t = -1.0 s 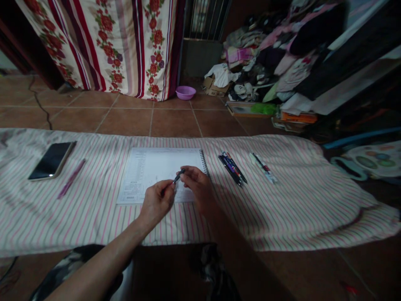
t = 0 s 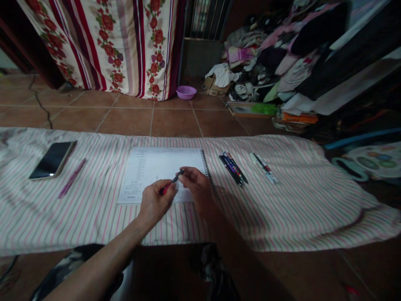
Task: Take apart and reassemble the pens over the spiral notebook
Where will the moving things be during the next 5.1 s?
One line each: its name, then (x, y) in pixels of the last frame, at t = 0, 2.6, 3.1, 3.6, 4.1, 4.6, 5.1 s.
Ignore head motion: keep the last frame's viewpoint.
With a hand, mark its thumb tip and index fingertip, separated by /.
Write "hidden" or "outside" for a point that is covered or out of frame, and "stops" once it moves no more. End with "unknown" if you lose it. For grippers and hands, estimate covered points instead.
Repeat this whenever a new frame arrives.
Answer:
black pen grip section: (177, 176) (206, 166) (197, 172) stops
thin white ink refill: hidden hidden (177, 178) (177, 178) (178, 177) (183, 176) (195, 174)
right hand: (179, 176)/(181, 170) (202, 167)/(199, 161) (203, 169)/(198, 164) (211, 164)/(208, 160) (177, 181)/(175, 180) (185, 172)/(184, 177) (199, 165)/(199, 171)

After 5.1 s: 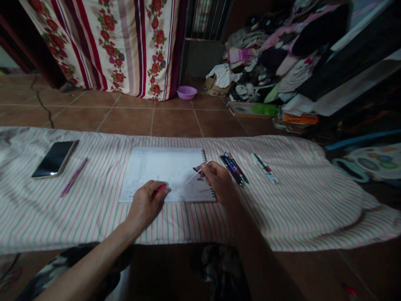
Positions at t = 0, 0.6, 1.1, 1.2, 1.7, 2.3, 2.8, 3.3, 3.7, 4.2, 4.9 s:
pink pen barrel: (161, 189) (153, 187) (154, 184) (154, 182) (154, 183) (163, 191) (139, 178) (103, 236) (82, 255) (154, 211) (153, 173)
thin white ink refill: (196, 174) (177, 174) (174, 175) (173, 175) (174, 176) (176, 177) (176, 177) (176, 177) hidden hidden (172, 172)
left hand: (167, 188)/(167, 187) (158, 187)/(159, 186) (160, 184)/(161, 183) (160, 183)/(161, 181) (159, 185)/(163, 176) (163, 192)/(167, 182) (143, 186)/(145, 183) (112, 248)/(116, 241) (89, 280)/(106, 247) (158, 222)/(162, 212) (156, 177)/(159, 169)
right hand: (200, 165)/(200, 171) (174, 177)/(175, 172) (174, 179)/(176, 174) (174, 179)/(176, 173) (168, 182)/(165, 173) (166, 190)/(159, 188) (198, 179)/(193, 167) (193, 239)/(190, 214) (176, 291)/(172, 254) (189, 238)/(184, 230) (173, 174)/(174, 175)

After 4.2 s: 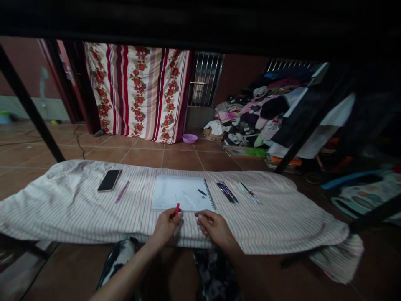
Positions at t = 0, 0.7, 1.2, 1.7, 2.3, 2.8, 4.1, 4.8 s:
pink pen barrel: (177, 209) (173, 190) (174, 187) (173, 188) (176, 190) (180, 192) stops
thin white ink refill: hidden (183, 193) (185, 196) (184, 196) (186, 191) (184, 186) (192, 176) (188, 180)
left hand: (180, 214)/(181, 211) (175, 192)/(176, 188) (175, 189)/(177, 187) (175, 189)/(177, 188) (179, 192)/(179, 190) (183, 193)/(183, 196) stops
right hand: (198, 214)/(195, 216) (185, 192)/(185, 193) (185, 196)/(187, 196) (185, 195)/(186, 197) (186, 189)/(185, 192) (184, 183)/(183, 187) (190, 176)/(189, 177) (187, 179)/(185, 179)

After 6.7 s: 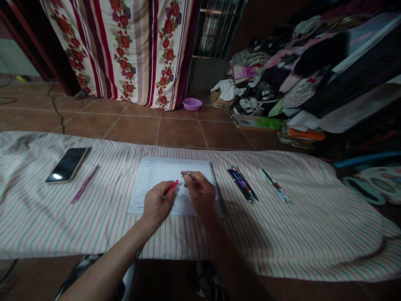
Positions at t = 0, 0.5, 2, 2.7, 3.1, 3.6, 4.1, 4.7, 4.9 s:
thin white ink refill: (187, 175) (186, 176) (192, 171) (187, 174) (197, 175) (193, 180) (189, 181) (185, 181) (184, 181)
left hand: (174, 189)/(176, 185) (175, 189)/(177, 185) (165, 187)/(170, 181) (167, 189)/(171, 184) (163, 188)/(166, 183) stops
right hand: (186, 176)/(181, 176) (186, 176)/(180, 178) (195, 169)/(190, 170) (188, 173)/(184, 178) (207, 173)/(200, 174) (199, 177)/(193, 177) (195, 179)/(188, 177) (187, 181)/(181, 180) (185, 181)/(178, 181)

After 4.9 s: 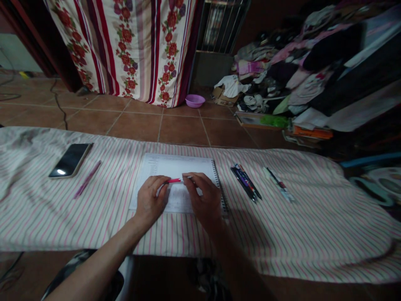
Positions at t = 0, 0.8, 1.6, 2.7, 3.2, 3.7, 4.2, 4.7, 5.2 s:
thin white ink refill: (187, 178) (192, 176) (195, 173) stops
right hand: (188, 179)/(181, 178) (196, 176)/(189, 172) (195, 173)/(189, 171) (200, 169)/(198, 169) (191, 173)/(189, 174) (195, 171)/(193, 171) (195, 170)/(192, 170) (193, 172)/(193, 170) (193, 173)/(193, 171)

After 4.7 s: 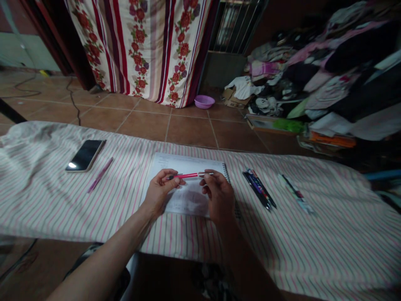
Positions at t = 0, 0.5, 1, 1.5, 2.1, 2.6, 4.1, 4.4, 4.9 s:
pink pen barrel: (184, 176) (186, 180) (182, 185) (181, 187) (181, 186) (182, 187) (177, 184) (177, 184) (178, 187)
black pen grip section: hidden hidden hidden (222, 187) (221, 187) (221, 187) (215, 167) (206, 166) (206, 167)
thin white ink refill: (206, 174) (206, 175) (199, 178) (193, 180) (191, 177) (193, 178) (188, 174) (188, 176) (191, 177)
left hand: (182, 179)/(177, 174) (184, 185)/(178, 182) (185, 191)/(187, 188) (188, 190)/(189, 188) (188, 189)/(186, 188) (190, 189)/(188, 188) (184, 186)/(183, 184) (184, 186)/(184, 185) (186, 188)/(186, 188)
right hand: (206, 174)/(205, 173) (206, 175)/(205, 174) (197, 178)/(196, 177) (191, 182)/(191, 177) (227, 193)/(222, 189) (226, 189)/(221, 185) (223, 160)/(210, 162) (207, 165)/(207, 159) (207, 165)/(209, 163)

